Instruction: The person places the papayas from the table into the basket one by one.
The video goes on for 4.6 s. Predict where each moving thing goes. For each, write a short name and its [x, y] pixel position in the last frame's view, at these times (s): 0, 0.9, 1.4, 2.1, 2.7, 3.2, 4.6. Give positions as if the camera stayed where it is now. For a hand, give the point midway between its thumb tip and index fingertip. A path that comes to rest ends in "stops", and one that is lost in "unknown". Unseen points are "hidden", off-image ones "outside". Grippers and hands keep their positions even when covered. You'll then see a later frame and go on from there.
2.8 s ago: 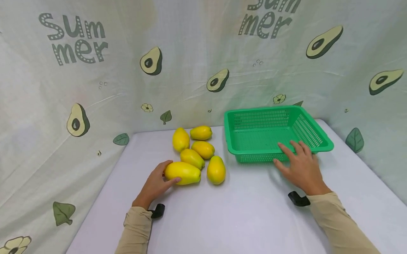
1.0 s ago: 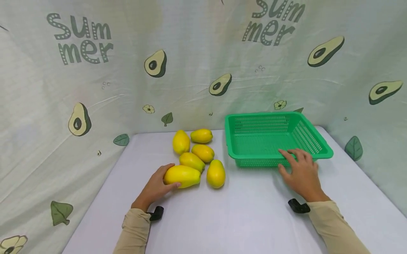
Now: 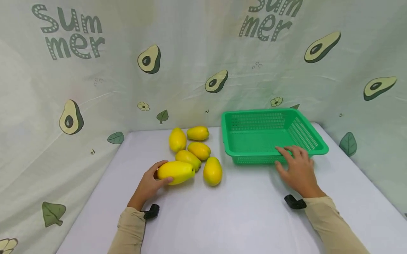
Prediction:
large yellow papaya: [176, 172] [178, 165] [181, 159] [187, 150] [204, 145] [215, 141] [238, 139]
left hand: [170, 171] [171, 165] [174, 158] [180, 148] [198, 142] [210, 138] [233, 135]

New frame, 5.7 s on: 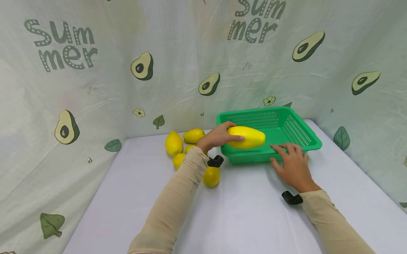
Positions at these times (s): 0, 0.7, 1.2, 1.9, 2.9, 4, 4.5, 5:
large yellow papaya: [245, 138] [254, 140] [253, 137] [248, 131] stops
left hand: [242, 132] [248, 133] [247, 130] [235, 130] [209, 149] [176, 152] [169, 157] [175, 163]

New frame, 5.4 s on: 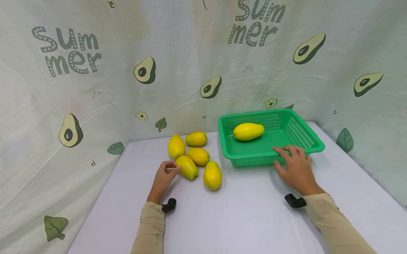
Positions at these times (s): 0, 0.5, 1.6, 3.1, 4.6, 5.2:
small yellow papaya: [187, 167] [188, 166] [185, 165] [179, 164] [185, 154] [194, 145]
left hand: [177, 166] [180, 164] [183, 163] [178, 160] [185, 149] [193, 140]

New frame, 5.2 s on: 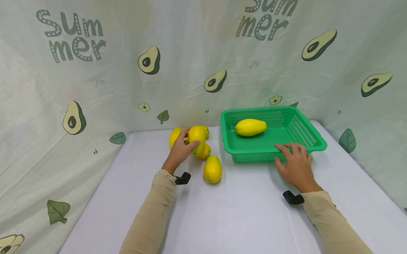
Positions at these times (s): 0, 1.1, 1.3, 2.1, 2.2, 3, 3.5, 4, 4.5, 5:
small yellow papaya: [197, 140] [216, 126] [220, 126] [235, 125] [236, 124] [239, 125] [279, 141] stops
left hand: [196, 134] [217, 120] [222, 119] [234, 118] [235, 118] [236, 119] [238, 122] [235, 126] [218, 136] [208, 147]

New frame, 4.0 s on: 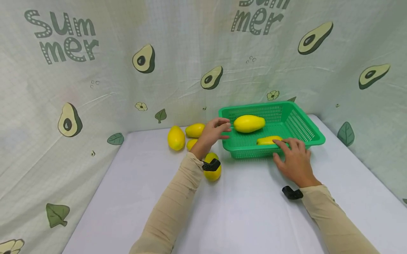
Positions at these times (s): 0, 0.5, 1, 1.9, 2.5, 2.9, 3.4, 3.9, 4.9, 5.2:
left hand: [232, 123] [216, 133] [206, 146] [206, 159] [210, 163] stops

